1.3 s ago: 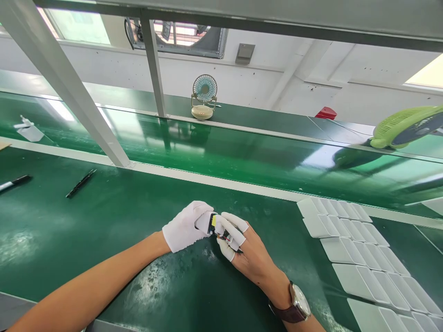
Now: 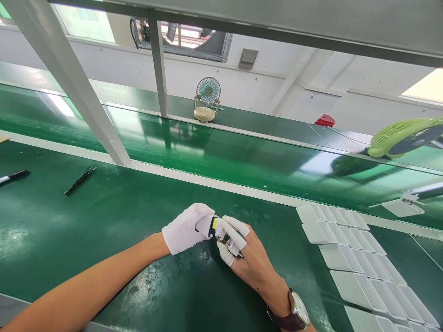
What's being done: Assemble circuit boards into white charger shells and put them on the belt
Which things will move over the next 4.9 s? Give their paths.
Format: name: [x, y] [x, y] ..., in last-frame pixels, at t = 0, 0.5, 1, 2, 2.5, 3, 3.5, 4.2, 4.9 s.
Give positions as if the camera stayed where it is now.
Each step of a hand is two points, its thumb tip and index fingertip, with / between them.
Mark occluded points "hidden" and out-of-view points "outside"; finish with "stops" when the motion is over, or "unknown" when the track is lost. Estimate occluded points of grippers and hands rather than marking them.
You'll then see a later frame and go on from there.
white charger shell: [204, 226] [205, 227] [201, 232] [207, 226] [210, 224] [208, 225] [209, 225] [210, 224] [222, 228]
circuit board with white plug cap: [219, 229] [217, 234] [210, 227] [199, 223] [202, 223] [200, 223] [200, 222] [202, 222] [223, 212]
right hand: [225, 239]/[222, 221] [219, 240]/[218, 220] [221, 236]/[213, 221] [212, 231]/[203, 219] [214, 232]/[213, 219] [213, 234]/[213, 220] [214, 234]/[214, 216] [212, 232]/[202, 222] [224, 224]/[220, 215]

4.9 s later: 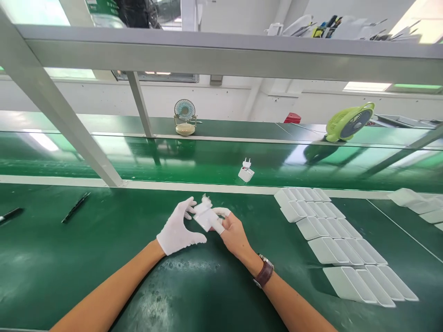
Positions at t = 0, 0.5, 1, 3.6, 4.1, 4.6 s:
white charger shell: [206, 219] [207, 222] [210, 224] [140, 169] stops
circuit board with white plug cap: [204, 206] [203, 208] [204, 212] [138, 161] stops
empty white charger shell: hidden hidden hidden [364, 289] [204, 199] [201, 203]
left hand: [201, 233]/[193, 198] [207, 231]/[204, 208] [209, 235]/[202, 205] [358, 308]/[366, 304] [207, 200]/[197, 185] [201, 197]/[203, 188]
right hand: [210, 218]/[207, 212] [207, 220]/[201, 218] [205, 219]/[198, 219] [211, 231]/[215, 230] [218, 217]/[219, 212] [215, 223]/[206, 217]

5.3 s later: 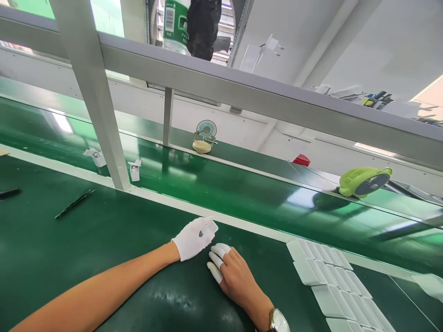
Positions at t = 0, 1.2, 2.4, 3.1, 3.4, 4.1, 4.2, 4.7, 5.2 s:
empty white charger shell: [210, 230] [213, 241] [213, 232] stops
left hand: [211, 233]/[214, 219] [218, 255]/[215, 233] [212, 237]/[214, 222] [209, 221]/[207, 216] [201, 208]/[196, 221] [206, 280]/[199, 277] [207, 279]/[199, 277] [205, 256]/[202, 270] [214, 233]/[214, 219]
right hand: [212, 259]/[207, 253] [225, 257]/[217, 257] [204, 276]/[194, 271] [196, 289]/[188, 283] [201, 285]/[191, 283] [201, 273]/[198, 282] [202, 273]/[199, 284] [201, 283]/[194, 275] [200, 286]/[194, 269]

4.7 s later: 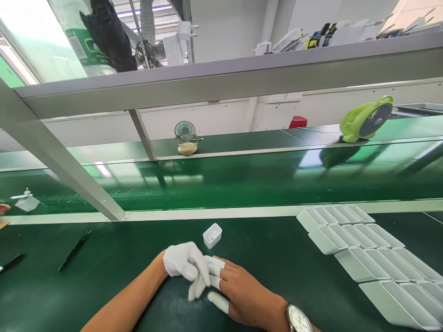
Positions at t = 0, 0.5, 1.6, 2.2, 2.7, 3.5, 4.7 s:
empty white charger shell: [213, 235] [213, 235] [257, 269] [264, 268] [264, 268] hidden [216, 232]
left hand: [197, 266]/[204, 279] [211, 235]/[210, 219] [255, 279]/[253, 260] [191, 220]/[187, 207] [242, 235]/[242, 226] [231, 247]/[234, 234] [226, 245]/[220, 220]
right hand: [210, 292]/[202, 284] [210, 295]/[202, 279] outside outside outside outside [209, 303]/[204, 292]

